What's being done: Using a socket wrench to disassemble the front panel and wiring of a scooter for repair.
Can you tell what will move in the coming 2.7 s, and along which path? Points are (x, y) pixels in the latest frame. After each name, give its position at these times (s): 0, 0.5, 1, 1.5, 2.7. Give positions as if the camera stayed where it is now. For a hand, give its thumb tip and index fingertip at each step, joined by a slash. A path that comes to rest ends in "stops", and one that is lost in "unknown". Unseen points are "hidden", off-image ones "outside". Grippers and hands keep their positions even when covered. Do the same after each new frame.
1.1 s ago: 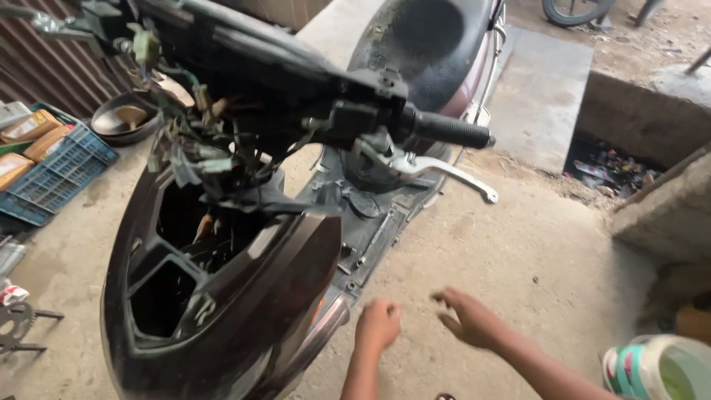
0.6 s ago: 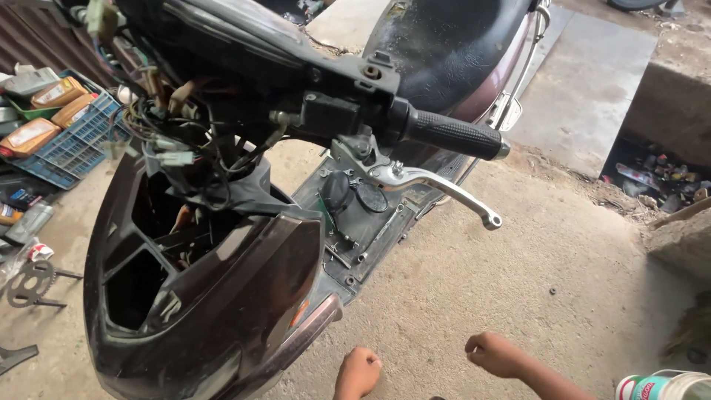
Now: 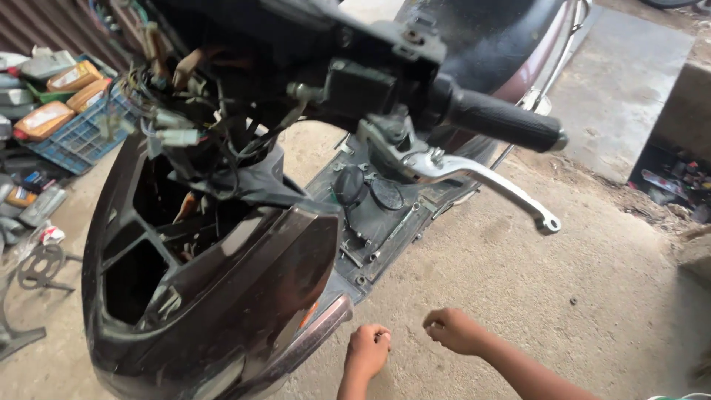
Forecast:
small metal socket: (371, 257) (371, 257) (371, 257) hidden (404, 221)
left hand: (388, 335)/(388, 337) (383, 361)/(376, 357) (387, 257)/(385, 258) (349, 251)/(345, 251) (407, 224)/(401, 218)
right hand: (429, 332)/(427, 329) (438, 366)/(435, 368) (402, 264)/(401, 259) (356, 233)/(364, 222) (411, 210)/(405, 207)

